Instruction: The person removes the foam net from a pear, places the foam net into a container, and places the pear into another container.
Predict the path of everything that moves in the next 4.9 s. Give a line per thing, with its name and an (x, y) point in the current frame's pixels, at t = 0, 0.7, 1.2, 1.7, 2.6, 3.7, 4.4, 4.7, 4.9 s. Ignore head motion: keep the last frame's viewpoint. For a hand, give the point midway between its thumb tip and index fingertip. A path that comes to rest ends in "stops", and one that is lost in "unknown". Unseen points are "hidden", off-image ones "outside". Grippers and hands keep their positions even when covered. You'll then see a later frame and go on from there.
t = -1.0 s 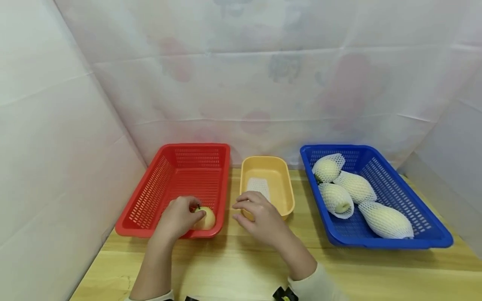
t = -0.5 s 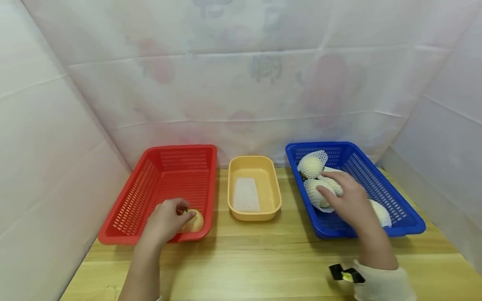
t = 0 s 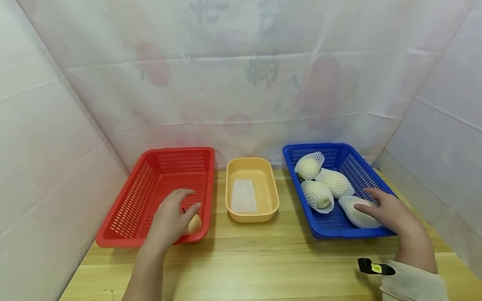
yellow pear: (362, 212) (359, 212) (357, 212) (360, 205) (309, 197) (288, 205) (264, 217) (257, 229) (255, 233)
white foam net: (360, 212) (357, 212) (356, 211) (358, 205) (306, 196) (286, 202) (262, 216) (257, 228) (255, 232)
left hand: (201, 202) (265, 222) (312, 221) (306, 217) (292, 201) (281, 195) (268, 210) (266, 226) (264, 232)
right hand: (366, 198) (358, 209) (357, 210) (360, 194) (314, 191) (288, 201) (268, 213) (261, 227) (260, 233)

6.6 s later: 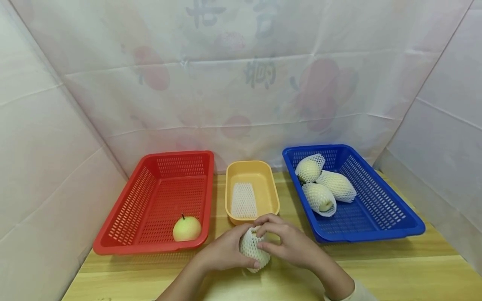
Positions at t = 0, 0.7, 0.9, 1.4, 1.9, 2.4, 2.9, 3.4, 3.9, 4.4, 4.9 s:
right hand: (260, 247) (259, 242) (258, 237) (259, 244) (263, 247) (260, 246) (260, 244) stops

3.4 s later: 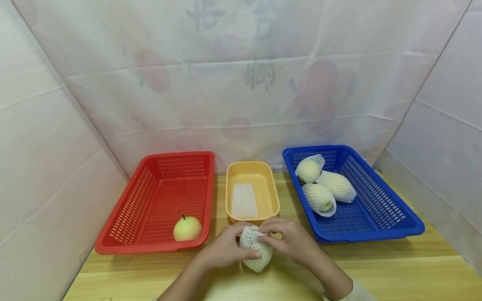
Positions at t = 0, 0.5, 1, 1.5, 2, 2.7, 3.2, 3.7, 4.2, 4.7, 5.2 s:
right hand: (261, 242) (260, 242) (260, 241) (263, 242) (260, 244) (264, 249) (264, 247) (265, 244) (269, 254) (274, 254) (272, 249)

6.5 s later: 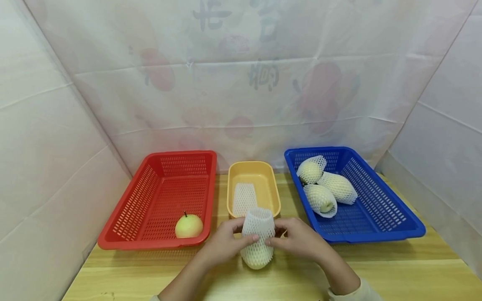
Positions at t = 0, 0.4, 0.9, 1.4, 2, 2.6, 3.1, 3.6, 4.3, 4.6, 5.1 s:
white foam net: (258, 237) (257, 236) (257, 230) (256, 225) (254, 216) (256, 211) (255, 210) (257, 209) (260, 208) (257, 207) (263, 203)
left hand: (263, 233) (257, 229) (257, 226) (255, 226) (255, 224) (252, 219) (251, 217) (249, 216) (256, 220) (256, 220) (263, 233)
right hand: (269, 243) (270, 243) (271, 240) (270, 237) (272, 229) (273, 221) (272, 222) (276, 219) (276, 217) (272, 217) (275, 213)

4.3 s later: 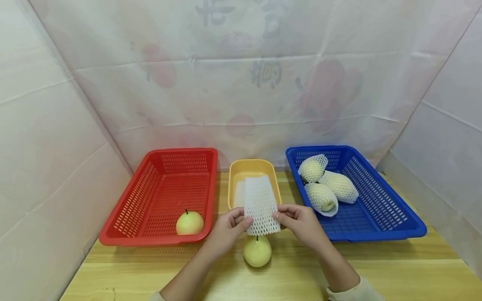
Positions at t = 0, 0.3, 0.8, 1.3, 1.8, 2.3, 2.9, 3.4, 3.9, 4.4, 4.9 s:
white foam net: (261, 206) (258, 205) (262, 202) (265, 184) (259, 185) (259, 192) stops
left hand: (257, 219) (257, 218) (264, 231) (266, 244) stops
right hand: (277, 215) (273, 215) (276, 212) (279, 194) (269, 191) (266, 200) (258, 212) (259, 215) (252, 215) (252, 219) (253, 214)

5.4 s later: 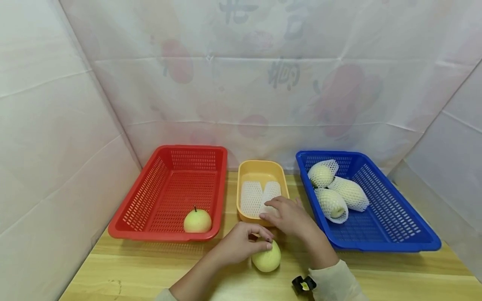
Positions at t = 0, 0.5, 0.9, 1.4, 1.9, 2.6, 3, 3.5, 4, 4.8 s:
yellow pear: (266, 256) (266, 256) (266, 256) (266, 257) (264, 245) (246, 213) (229, 211) (196, 207) (173, 200) (174, 217)
left hand: (277, 248) (277, 247) (277, 247) (278, 251) (278, 246) (254, 207) (239, 207) (207, 204) (183, 197) (181, 218)
right hand: (266, 212) (275, 214) (270, 241) (269, 249) (269, 232) (255, 215) (234, 212) (199, 209) (201, 216) (201, 229)

